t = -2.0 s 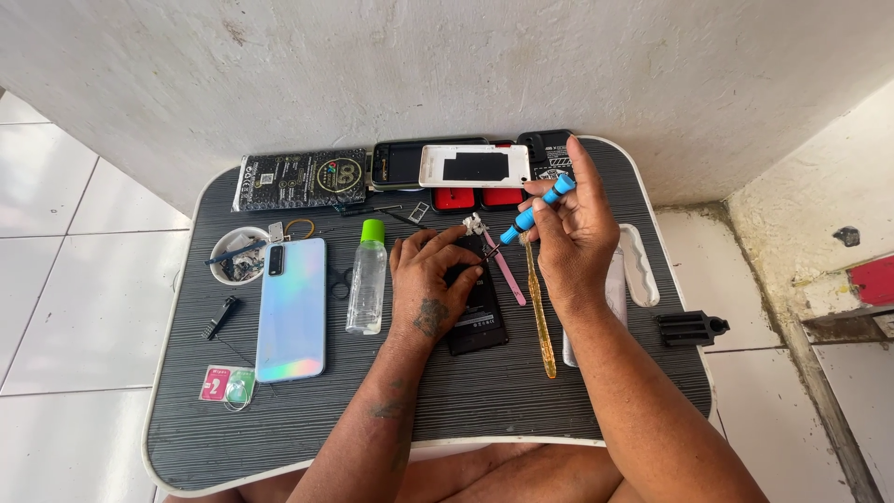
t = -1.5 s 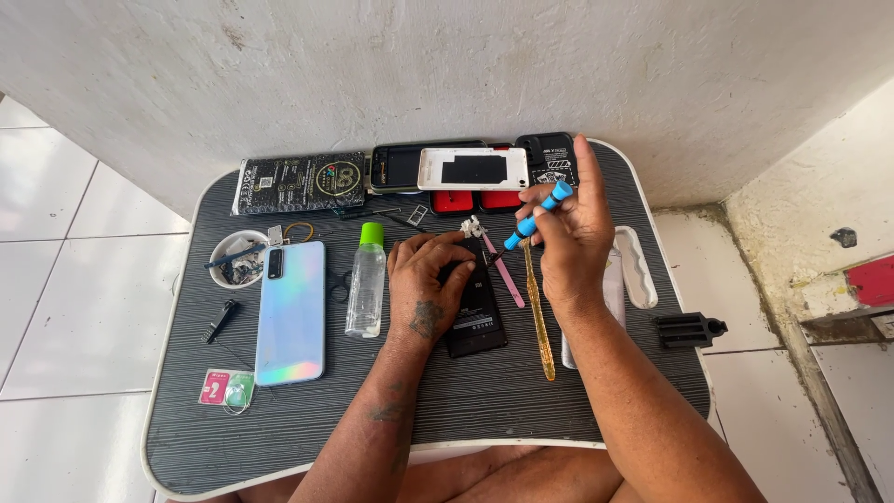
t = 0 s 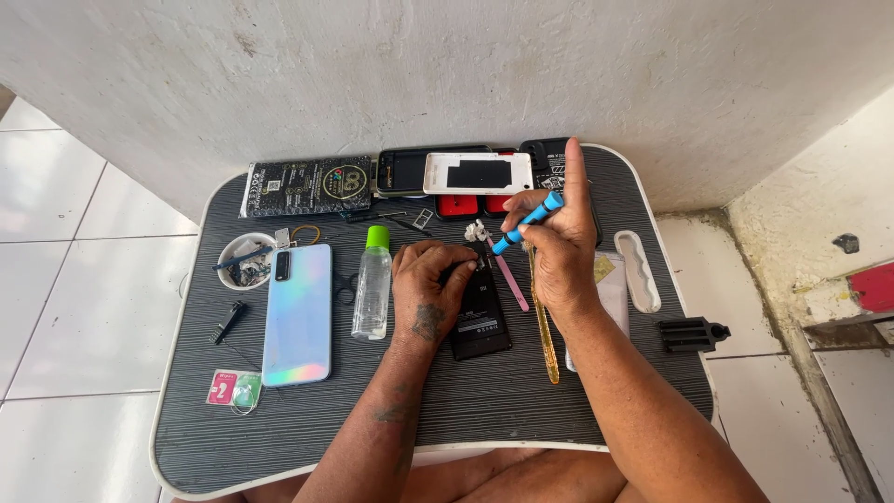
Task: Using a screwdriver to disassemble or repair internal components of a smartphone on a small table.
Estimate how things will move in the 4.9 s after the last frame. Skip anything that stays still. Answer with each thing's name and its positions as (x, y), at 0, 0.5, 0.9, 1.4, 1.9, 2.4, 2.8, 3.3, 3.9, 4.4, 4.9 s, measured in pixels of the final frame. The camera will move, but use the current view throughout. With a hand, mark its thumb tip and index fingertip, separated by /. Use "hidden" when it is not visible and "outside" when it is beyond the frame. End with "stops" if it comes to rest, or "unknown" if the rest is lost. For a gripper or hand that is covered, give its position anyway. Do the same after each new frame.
blue precision screwdriver: (527, 225) (525, 227) (533, 227) (541, 222) (542, 220) (550, 213) (534, 219) (530, 225) (527, 229) (516, 227) (512, 226)
left hand: (471, 259)/(471, 256) (475, 262)/(477, 255) (465, 261)/(469, 247) (475, 271)/(474, 268) (474, 267)/(470, 267) (472, 284)/(472, 252) (481, 300)/(468, 220) (484, 301)/(475, 227) (481, 306)/(475, 241) (488, 298)/(473, 256) (487, 297)/(473, 258)
right hand: (522, 230)/(576, 143) (524, 235)/(577, 144) (532, 232)/(595, 144) (542, 227)/(608, 146) (538, 222)/(615, 148) (543, 209)/(611, 156) (525, 218)/(585, 159) (526, 222)/(573, 164) (522, 225)/(565, 171) (511, 224)/(552, 170) (509, 223)/(545, 169)

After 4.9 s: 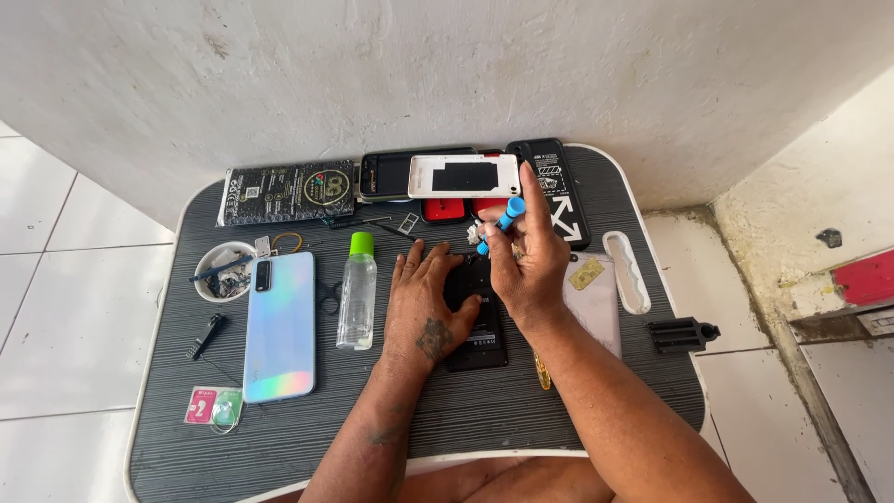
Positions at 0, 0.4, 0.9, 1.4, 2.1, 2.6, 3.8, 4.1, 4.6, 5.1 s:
blue precision screwdriver: (499, 229) (496, 228) (496, 228) (485, 232) (478, 237) stops
right hand: (495, 226)/(531, 170) (491, 224)/(524, 170) (491, 223)/(522, 169) (476, 229)/(494, 182) (469, 229)/(469, 198) (462, 229)/(458, 201) (476, 221)/(457, 193) (465, 228)/(448, 204) (480, 225)/(461, 188) (476, 222)/(458, 194)

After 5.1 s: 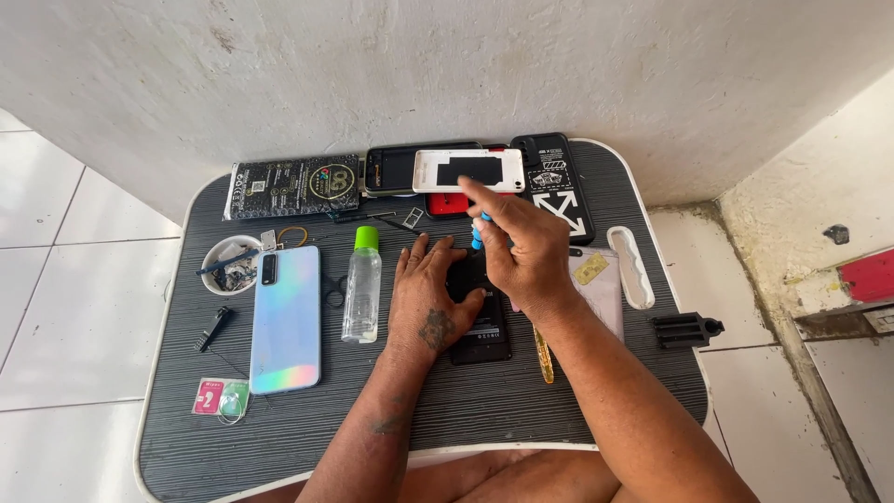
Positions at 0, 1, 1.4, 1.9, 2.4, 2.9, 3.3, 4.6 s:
left hand: (482, 296)/(464, 257) (482, 297)/(463, 257) (481, 295)/(456, 245) (481, 294)/(451, 234) (481, 294)/(451, 235) (482, 294)/(456, 246) (482, 295)/(461, 258) (482, 296)/(462, 265)
right hand: (481, 214)/(463, 186) (479, 221)/(465, 184) (478, 217)/(465, 179) (468, 222)/(457, 190) (485, 217)/(470, 169) (476, 218)/(462, 191) (484, 218)/(476, 167) (481, 218)/(461, 183)

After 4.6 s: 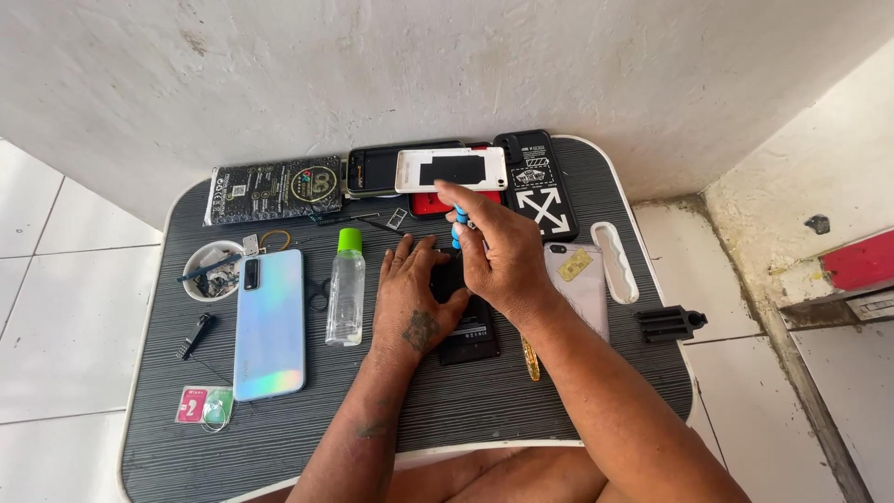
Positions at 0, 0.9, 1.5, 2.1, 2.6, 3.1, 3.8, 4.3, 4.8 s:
blue precision screwdriver: (458, 228) (459, 226) (461, 228) (459, 229) (463, 223) (487, 209) (504, 205) (503, 203) (498, 210)
left hand: (466, 296)/(446, 265) (465, 290)/(443, 248) (463, 291)/(443, 253) (464, 289)/(444, 254) (463, 290)/(443, 254) (463, 290)/(443, 252) (454, 273)/(445, 264) (447, 269)/(445, 267) (449, 264)/(446, 263)
right hand: (459, 218)/(438, 183) (463, 220)/(448, 172) (463, 218)/(439, 190) (455, 223)/(440, 184) (464, 219)/(456, 167) (488, 209)/(512, 146) (507, 200)/(549, 139) (506, 200)/(546, 140) (495, 200)/(511, 155)

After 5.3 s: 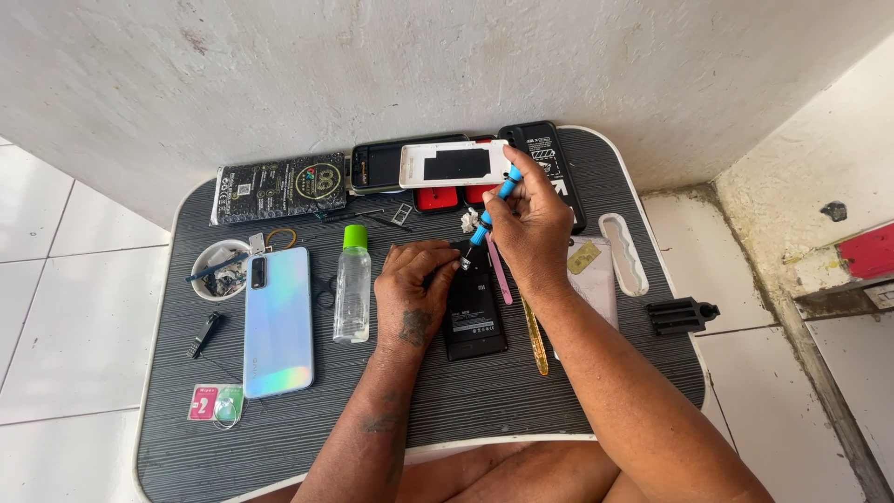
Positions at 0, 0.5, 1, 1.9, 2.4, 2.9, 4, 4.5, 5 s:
blue precision screwdriver: (496, 205) (498, 206) (513, 204) (486, 219) (485, 220) (486, 220) (469, 237) (463, 237) (457, 237)
tiny silver metal bracket: (464, 263) (466, 263) (485, 258) hidden hidden hidden hidden hidden hidden
left hand: (456, 260)/(456, 254) (455, 259)/(457, 252) (468, 294)/(464, 254) (468, 286)/(462, 255) stops
right hand: (491, 199)/(507, 150) (493, 198)/(509, 151) (511, 195)/(528, 142) (485, 209)/(493, 164) (483, 211)/(490, 164) (483, 210)/(486, 166) (451, 227)/(445, 205) (452, 226)/(434, 203) (457, 230)/(431, 202)

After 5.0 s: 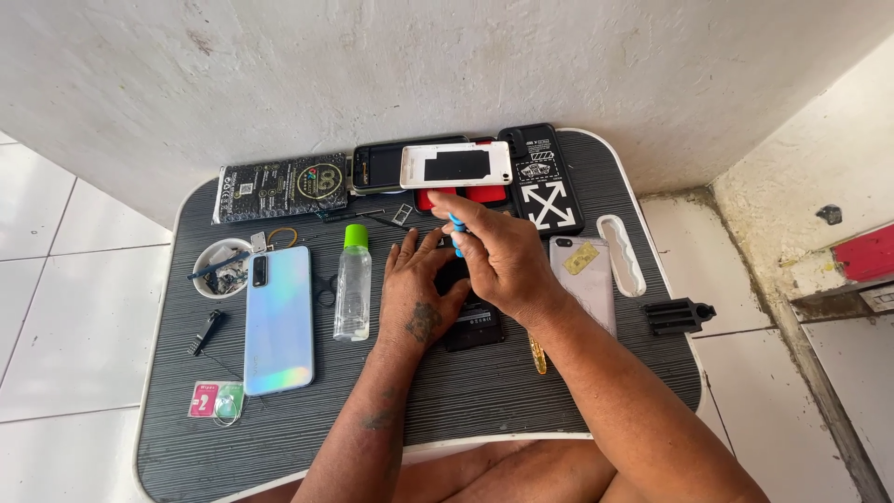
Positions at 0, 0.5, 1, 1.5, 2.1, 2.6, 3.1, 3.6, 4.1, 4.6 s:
right hand: (458, 229)/(432, 201) (461, 223)/(443, 189) (461, 223)/(441, 194) (464, 220)/(444, 191) (468, 224)/(455, 173) (472, 221)/(461, 166) (466, 224)/(449, 184) (459, 227)/(443, 197) (464, 230)/(446, 196) (475, 225)/(464, 174)

